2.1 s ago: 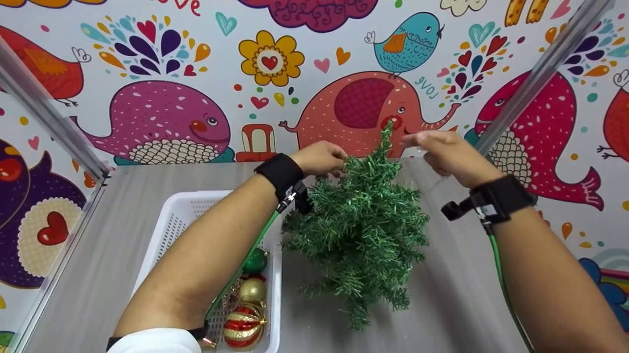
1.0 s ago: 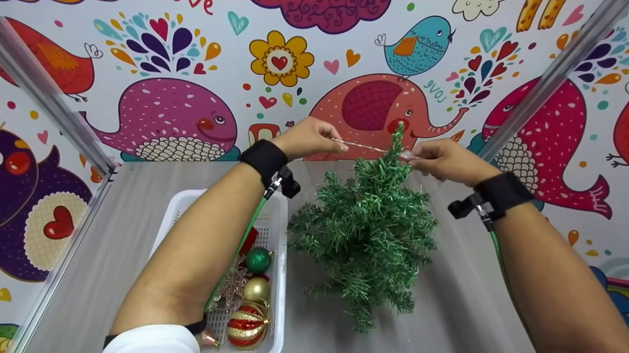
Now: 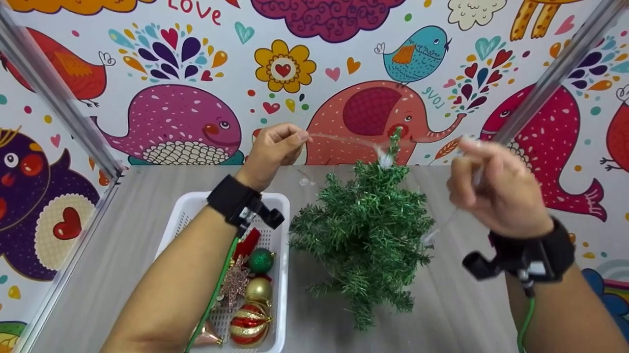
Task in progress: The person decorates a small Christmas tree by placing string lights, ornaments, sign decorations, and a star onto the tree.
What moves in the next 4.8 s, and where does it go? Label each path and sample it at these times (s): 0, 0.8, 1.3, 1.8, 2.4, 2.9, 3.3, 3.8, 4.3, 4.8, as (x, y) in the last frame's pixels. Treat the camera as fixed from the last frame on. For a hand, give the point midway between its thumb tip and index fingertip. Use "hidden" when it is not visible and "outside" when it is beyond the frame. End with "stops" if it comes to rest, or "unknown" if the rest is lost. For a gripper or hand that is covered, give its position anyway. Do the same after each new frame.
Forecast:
clear wire string lights: (381, 154) (395, 302) (406, 282) (395, 280) (388, 277) (370, 275) (362, 271) stops
left hand: (306, 144) (323, 255) (343, 265) (343, 264) (342, 264) (324, 204) (351, 156) (375, 164) (383, 152) (361, 173)
right hand: (480, 160) (487, 306) (482, 253) (479, 217) (464, 202) (448, 184) (421, 172) (396, 175) (399, 170) (401, 182)

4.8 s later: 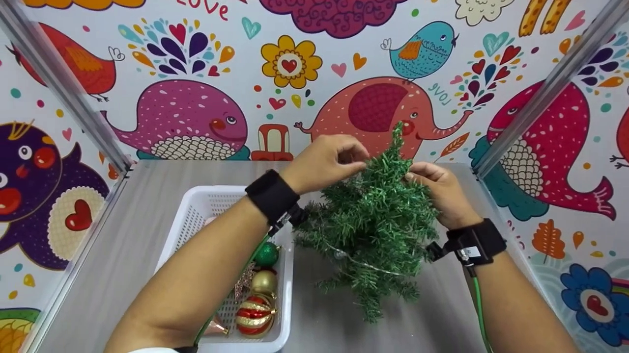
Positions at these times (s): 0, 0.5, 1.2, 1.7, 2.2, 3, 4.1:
red and gold striped ball ornament: (255, 315) (255, 315) (255, 315) (259, 319) (259, 314) (263, 306) (279, 345)
left hand: (366, 168) (340, 171) (269, 271) (269, 319) (263, 320) (277, 308) (293, 346)
right hand: (406, 177) (446, 204) (432, 307) (426, 312) (422, 315) (422, 322) (299, 331)

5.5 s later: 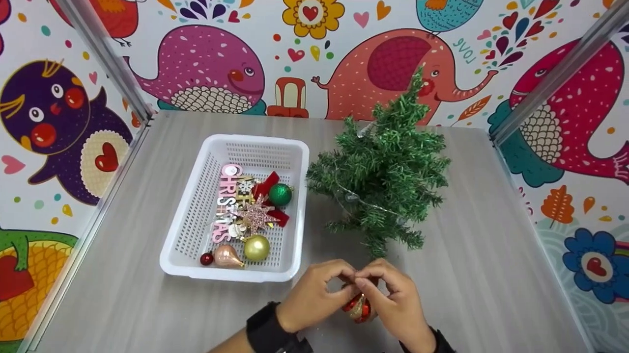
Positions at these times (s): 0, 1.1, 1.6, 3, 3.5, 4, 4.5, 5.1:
red and gold striped ball ornament: (359, 306) (360, 241) (358, 237) (355, 244) stops
green glitter ball ornament: (280, 194) (280, 194) (280, 194) (280, 194) (284, 191) (285, 197) (282, 171) (336, 211)
left hand: (360, 290) (367, 225) (366, 215) (325, 200) (288, 183) (287, 204) (289, 172) (347, 210)
right hand: (360, 283) (379, 227) (385, 219) (406, 239) (442, 239) (437, 241) (430, 241) (402, 234)

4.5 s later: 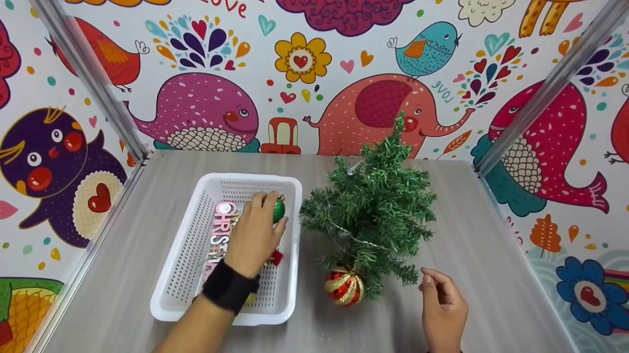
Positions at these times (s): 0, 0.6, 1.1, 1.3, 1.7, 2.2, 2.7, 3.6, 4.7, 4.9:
green glitter ball ornament: (276, 209) (330, 249) (358, 284) (365, 290) (371, 293) (386, 296) (395, 273) (403, 252) (405, 264) (405, 264)
left hand: (283, 210) (340, 248) (365, 283) (375, 292) (381, 292) (387, 279) (395, 256) (397, 220) (354, 234) (306, 228)
right hand: (424, 275) (395, 270) (365, 275) (381, 276) (385, 279) (392, 281) (407, 258) (405, 220) (443, 239) (452, 254)

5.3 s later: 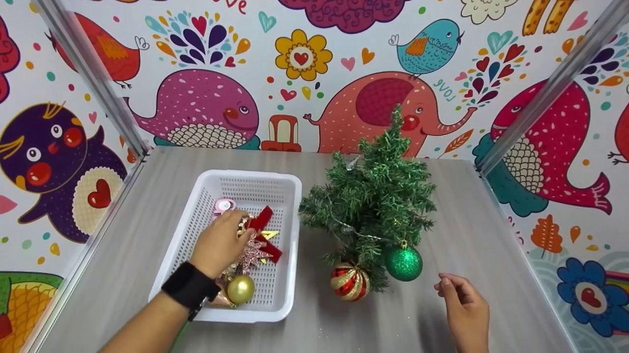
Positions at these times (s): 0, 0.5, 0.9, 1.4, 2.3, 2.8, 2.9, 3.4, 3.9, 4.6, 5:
pink glitter star ornament: (251, 251) (255, 250) (255, 253) (254, 248) (244, 214) (243, 220) (249, 222) (268, 245) (259, 267) (264, 260) (266, 257)
red ribbon bow: (258, 225) (258, 225) (258, 225) (264, 230) (262, 236) (256, 246) (253, 251) (266, 278) (249, 305) (242, 284) (232, 315)
left hand: (251, 227) (259, 253) (255, 260) (253, 251) (246, 220) (247, 231) (251, 235) (272, 256) (269, 264) (277, 259) (280, 251)
right hand: (441, 281) (437, 286) (435, 288) (435, 290) (432, 290) (400, 312) (369, 321) (262, 308) (253, 303) (241, 306) (261, 289)

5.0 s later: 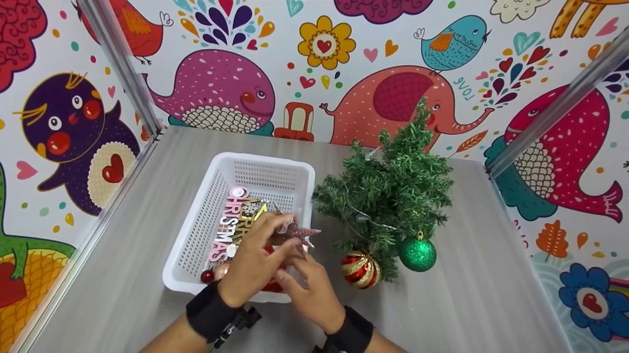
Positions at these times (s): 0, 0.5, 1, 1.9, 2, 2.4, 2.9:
pink glitter star ornament: (294, 234) (307, 246) (308, 263) (367, 278) (370, 271) (363, 232) (387, 212)
red ribbon bow: (272, 282) (289, 271) (289, 271) (289, 271) (289, 271) hidden hidden
left hand: (297, 233) (298, 230) (309, 223) (369, 252) (370, 248) (366, 202) (393, 166)
right hand: (275, 270) (298, 260) (306, 277) (370, 253) (374, 247) (375, 210) (404, 179)

